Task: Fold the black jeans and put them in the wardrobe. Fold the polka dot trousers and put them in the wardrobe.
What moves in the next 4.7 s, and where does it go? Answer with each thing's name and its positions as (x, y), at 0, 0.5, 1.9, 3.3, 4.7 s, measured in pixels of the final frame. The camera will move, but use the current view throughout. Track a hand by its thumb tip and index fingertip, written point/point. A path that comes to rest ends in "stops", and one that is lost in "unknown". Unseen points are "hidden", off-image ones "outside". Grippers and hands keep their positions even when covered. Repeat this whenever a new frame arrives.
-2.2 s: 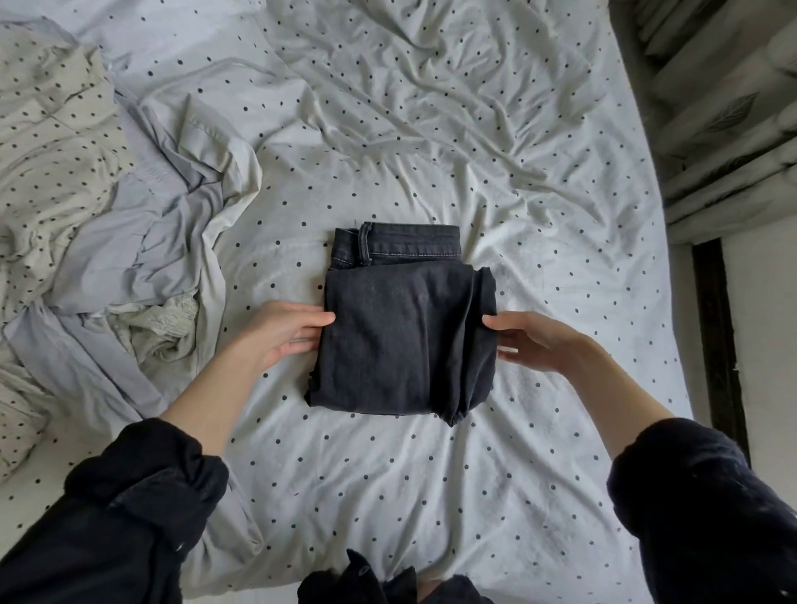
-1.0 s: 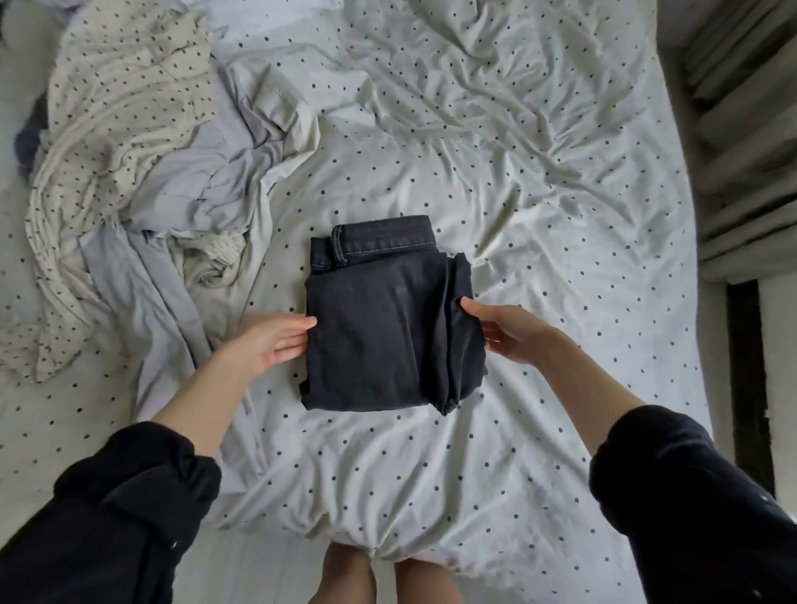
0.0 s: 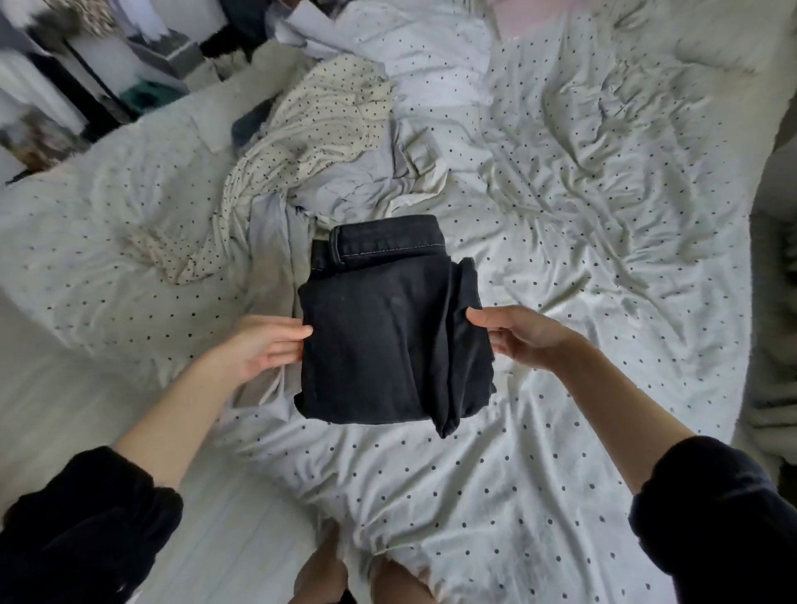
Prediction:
black jeans: (394, 326) outside hidden hidden hidden
left hand: (314, 333)/(311, 324) outside unknown
right hand: (458, 318)/(486, 324) outside/(28, 448) unknown

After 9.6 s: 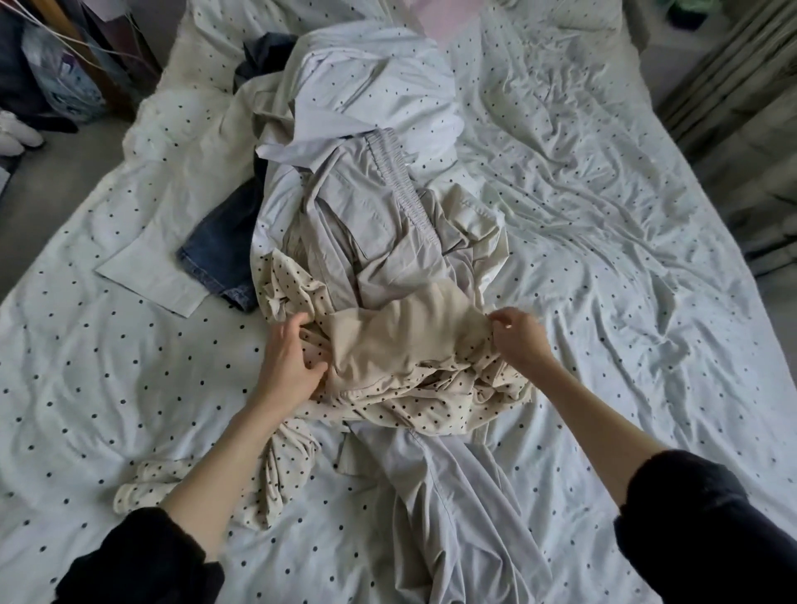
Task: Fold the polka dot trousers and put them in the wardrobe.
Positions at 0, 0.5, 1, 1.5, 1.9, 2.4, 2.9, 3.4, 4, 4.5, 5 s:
cream polka dot trousers: (396, 374) (403, 377) (654, 395) hidden hidden outside hidden hidden outside (711, 386) (599, 392)
left hand: (327, 365)/(312, 317) (369, 327)/(363, 333) (763, 275)/(759, 270) unknown
right hand: (496, 322)/(486, 319) (482, 310)/(488, 325) outside unknown

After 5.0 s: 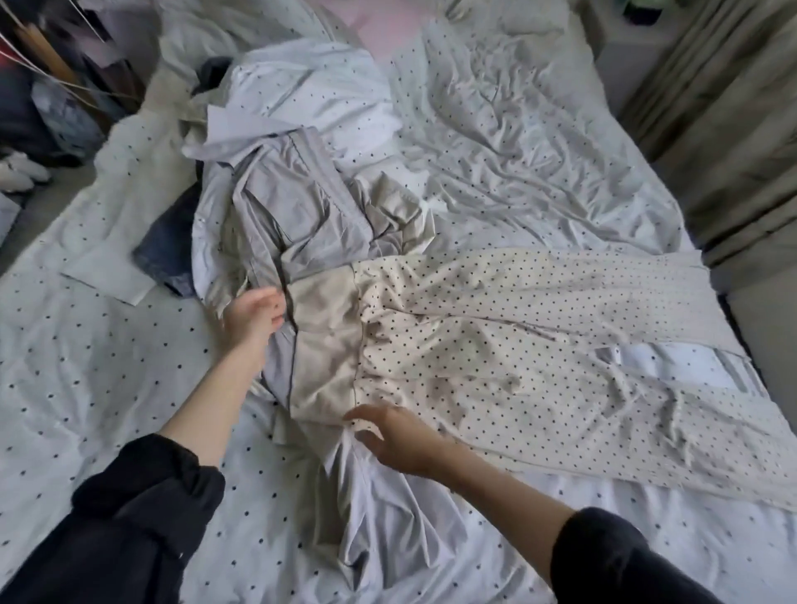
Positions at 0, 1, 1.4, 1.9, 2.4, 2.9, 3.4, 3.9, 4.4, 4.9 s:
cream polka dot trousers: (529, 361) (515, 359) (516, 356) (553, 359) (598, 363) (593, 355) (588, 372) (569, 362) (553, 343) (534, 334)
left hand: (275, 305)/(278, 295) (489, 449)/(492, 453) (585, 369)/(596, 345) (668, 331)/(662, 306) (709, 357)/(687, 352) (728, 382)/(722, 358) (660, 527)/(661, 479) (565, 479)/(577, 450) (542, 404)/(545, 395) (525, 258)/(520, 258)
right hand: (360, 428)/(343, 414) (618, 480)/(605, 463) (692, 371)/(684, 352) (713, 349)/(699, 317) (768, 384)/(751, 354) (777, 406)/(769, 385) (752, 538)/(746, 497) (779, 505)/(761, 480) (776, 422)/(759, 419) (712, 285)/(691, 283)

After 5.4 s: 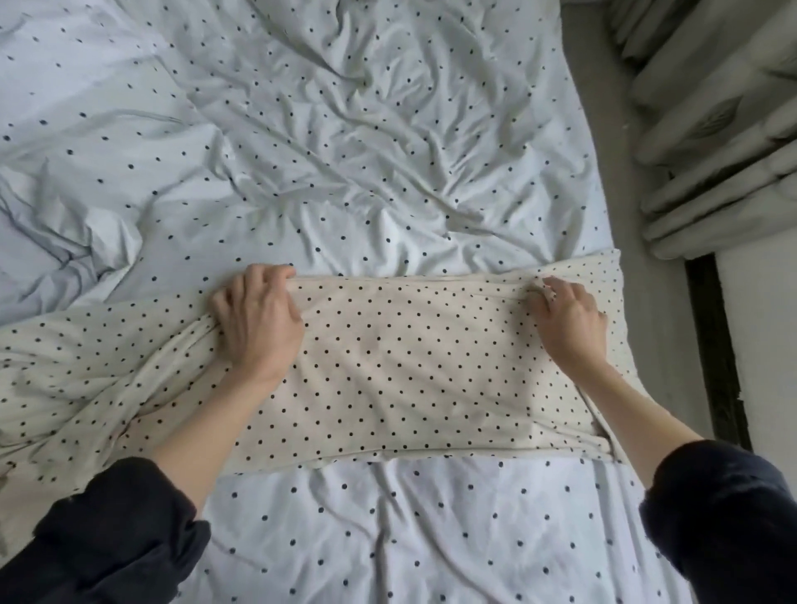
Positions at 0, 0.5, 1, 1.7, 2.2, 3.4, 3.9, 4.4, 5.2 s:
cream polka dot trousers: (342, 371) (359, 366) (360, 362) (309, 363) (265, 381) (207, 386) (289, 384) (306, 373) (406, 365)
left hand: (279, 300)/(285, 276) (496, 348)/(491, 314) (479, 321)/(477, 283) (154, 440)/(157, 390) outside outside (109, 392)/(135, 365) (52, 386)/(60, 385) (279, 377)/(289, 351)
right hand: (539, 296)/(545, 282) (650, 336)/(637, 337) (557, 334)/(555, 312) (333, 346)/(331, 325) (93, 435)/(113, 398) outside (139, 363)/(155, 350) (120, 425)/(126, 393) (345, 358)/(326, 354)

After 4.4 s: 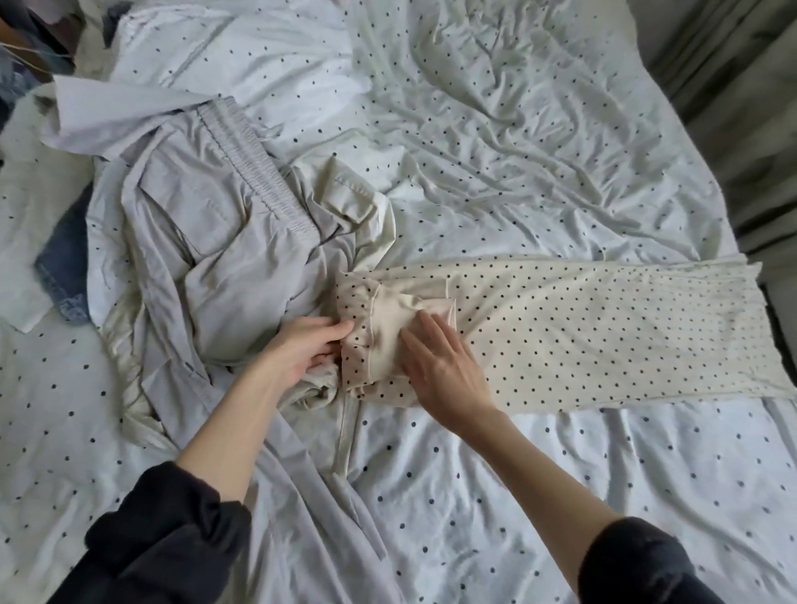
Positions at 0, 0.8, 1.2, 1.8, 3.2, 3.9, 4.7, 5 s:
cream polka dot trousers: (536, 334) (646, 331) (641, 331) (591, 324) (670, 330) (632, 335) (617, 346) (606, 345)
left hand: (356, 328)/(357, 329) (565, 319)/(557, 304) (496, 325)/(476, 325) (413, 282)/(402, 258) (603, 304)/(595, 276) (544, 336)/(500, 308) (579, 360)/(584, 318) (579, 405)/(600, 305)
right hand: (408, 364)/(405, 340) (618, 305)/(581, 309) (569, 335)/(551, 314) (464, 320)/(437, 290) (634, 306)/(597, 307) (607, 336)/(593, 306) (653, 346)/(654, 315) (591, 425)/(609, 330)

